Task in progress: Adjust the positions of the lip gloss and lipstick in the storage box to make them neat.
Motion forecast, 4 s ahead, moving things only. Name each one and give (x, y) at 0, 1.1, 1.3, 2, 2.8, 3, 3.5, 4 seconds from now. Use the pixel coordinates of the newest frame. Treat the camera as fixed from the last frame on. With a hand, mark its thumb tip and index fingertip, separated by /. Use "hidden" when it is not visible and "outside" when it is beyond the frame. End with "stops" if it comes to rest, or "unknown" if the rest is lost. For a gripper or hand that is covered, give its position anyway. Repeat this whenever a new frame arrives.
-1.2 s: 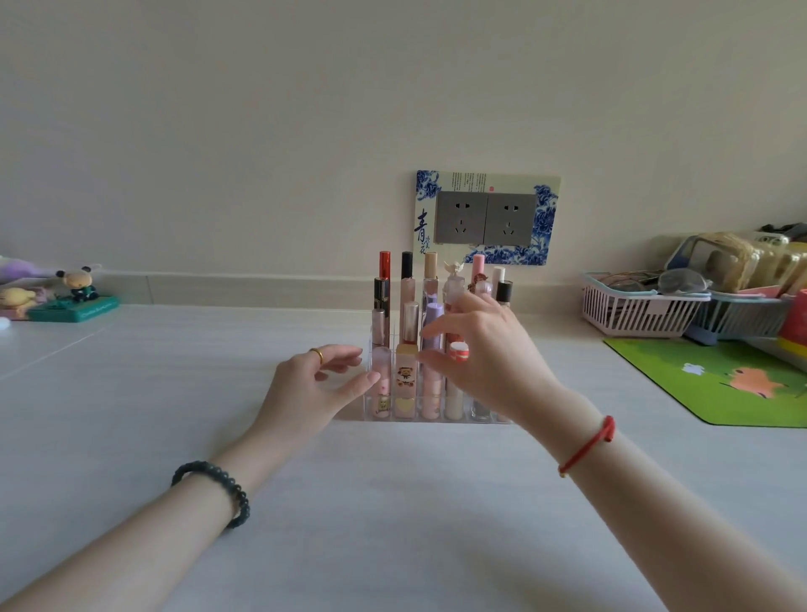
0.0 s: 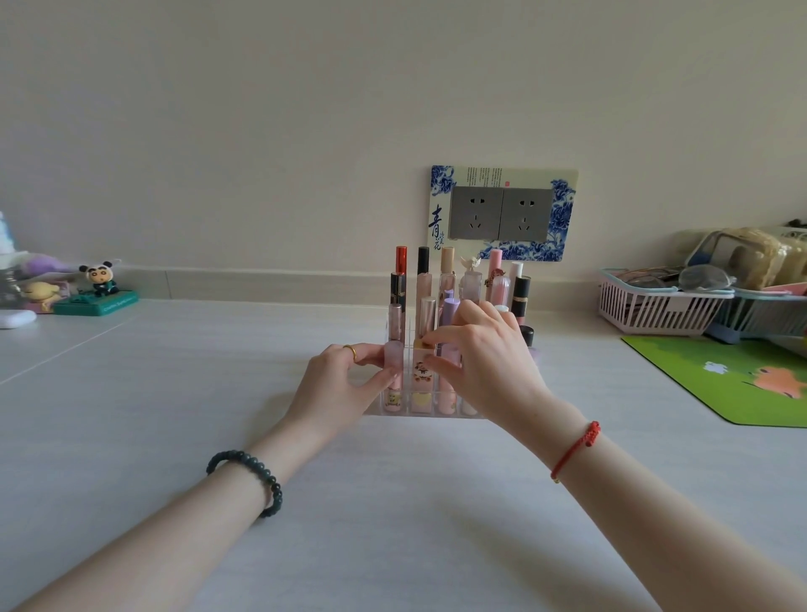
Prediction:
left hand: (398, 364)/(407, 365) (390, 354)/(392, 345) (383, 350)/(389, 345) (378, 348)/(388, 352) (374, 347)/(379, 342) (374, 348)/(377, 344) (392, 357)/(379, 350) (408, 375)/(393, 358)
right hand: (420, 359)/(422, 334) (443, 343)/(444, 327) (463, 331)/(465, 318) (465, 340)/(469, 330) (537, 342)/(537, 336) (524, 355)/(526, 347) (524, 356)/(526, 351) (553, 302)/(542, 307)

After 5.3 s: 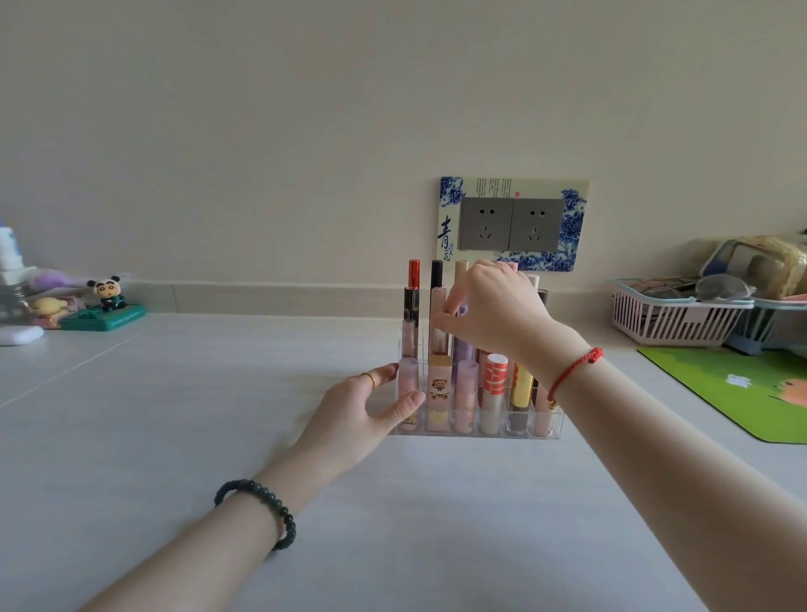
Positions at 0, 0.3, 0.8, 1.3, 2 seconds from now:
left hand: (428, 394)/(402, 361) (423, 394)/(400, 361) (423, 395)/(401, 360) (427, 395)/(401, 361) (414, 388)/(411, 376)
right hand: (428, 311)/(447, 313) (426, 307)/(447, 307) (429, 298)/(447, 300) (434, 302)/(449, 303) (435, 338)/(439, 328)

